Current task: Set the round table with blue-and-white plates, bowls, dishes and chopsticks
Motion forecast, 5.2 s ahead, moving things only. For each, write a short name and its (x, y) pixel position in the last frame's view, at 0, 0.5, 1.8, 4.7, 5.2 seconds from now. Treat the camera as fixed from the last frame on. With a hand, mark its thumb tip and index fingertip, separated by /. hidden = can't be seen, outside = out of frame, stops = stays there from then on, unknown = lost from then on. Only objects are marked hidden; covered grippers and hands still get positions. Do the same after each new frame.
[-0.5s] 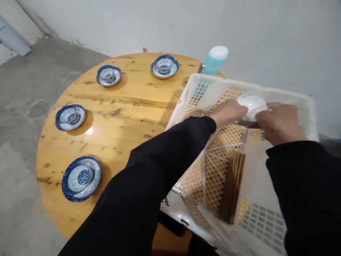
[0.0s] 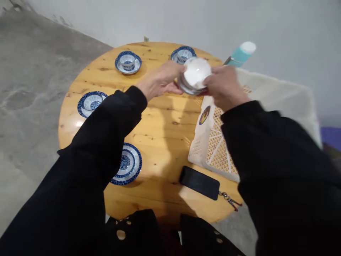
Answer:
small white dish: (196, 73) (144, 107) (148, 100) (160, 177) (160, 177)
left hand: (185, 69)/(187, 74) (141, 110)/(144, 108) (142, 100)/(144, 103) (152, 178)/(153, 178) (153, 179)/(153, 180)
right hand: (201, 80)/(196, 78) (153, 113)/(152, 108) (156, 104)/(156, 103) (169, 175)/(166, 170) unknown

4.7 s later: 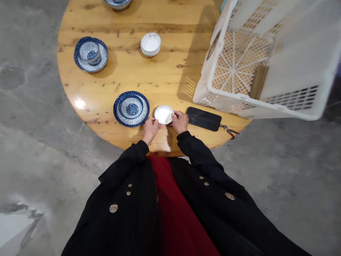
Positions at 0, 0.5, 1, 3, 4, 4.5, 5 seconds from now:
left hand: (157, 120)/(158, 121) (158, 120)/(158, 122) (159, 120)/(159, 121) (135, 145)/(134, 146) (137, 154)/(136, 155) (101, 154)/(104, 154) (49, 163)/(59, 162)

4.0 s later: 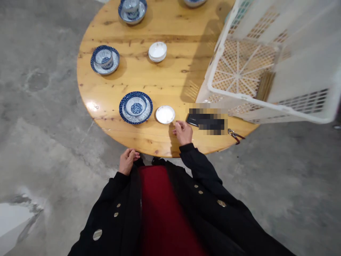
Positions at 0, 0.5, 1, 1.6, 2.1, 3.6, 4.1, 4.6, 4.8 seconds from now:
small white dish: (157, 50) (157, 50) (157, 50) (157, 50) (157, 50) (157, 50) (158, 50) (157, 48) (157, 42)
left hand: (137, 149)/(136, 151) (103, 146)/(107, 147) (57, 151)/(66, 151) (40, 111)/(51, 116) (46, 73)/(56, 80) (130, 28)/(131, 32) (152, 42)/(158, 45) (150, 38)/(157, 40) (146, 29)/(157, 31)
right hand: (177, 122)/(175, 122) (138, 142)/(139, 141) (79, 145)/(83, 144) (60, 110)/(58, 110) (60, 78)/(60, 77) (135, 57)/(141, 59) (154, 54)/(159, 57) stops

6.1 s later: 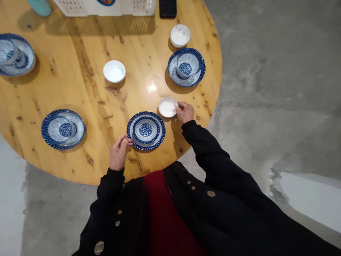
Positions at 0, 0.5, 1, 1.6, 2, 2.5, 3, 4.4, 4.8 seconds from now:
left hand: (127, 138)/(129, 136) (129, 140)/(131, 138) (128, 143)/(129, 141) (130, 144)/(130, 142) (129, 146)/(130, 143) (129, 148)/(130, 145) (130, 148)/(131, 145) (111, 167)/(115, 160) (121, 174)/(126, 167)
right hand: (175, 107)/(174, 104) (175, 110)/(173, 108) (175, 110)/(173, 106) (176, 109)/(174, 105) (176, 109)/(174, 106) (176, 110)/(175, 107) (176, 110)/(175, 107) (179, 117)/(176, 116) (182, 167)/(183, 162)

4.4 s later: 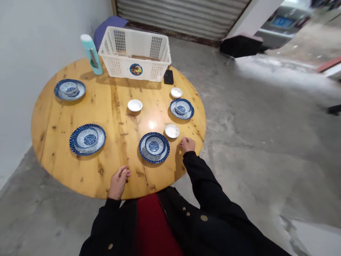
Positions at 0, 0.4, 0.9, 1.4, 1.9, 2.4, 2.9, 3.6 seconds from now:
left hand: (127, 169)/(128, 168) (135, 177)/(137, 176) (140, 193)/(140, 189) (148, 234)/(147, 225) (134, 241)/(135, 229) (51, 227)/(63, 215) (43, 196)/(55, 190) (63, 136)/(71, 138)
right hand: (182, 138)/(180, 138) (188, 180)/(188, 178) (173, 197)/(171, 194) (183, 219)/(179, 212) (166, 227)/(165, 219) (98, 215)/(101, 209) (108, 171)/(112, 169) (138, 112)/(141, 114)

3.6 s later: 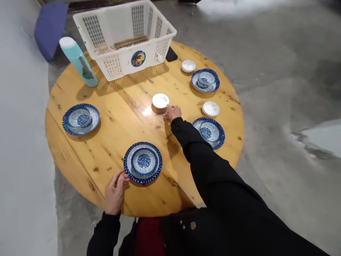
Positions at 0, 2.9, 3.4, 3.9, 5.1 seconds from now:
small white dish: hidden hidden (159, 119) (143, 127) (104, 148)
right hand: (166, 105)/(168, 106) (194, 135)/(191, 138) (175, 125)/(174, 126) (151, 129)/(150, 130) (114, 147)/(113, 148)

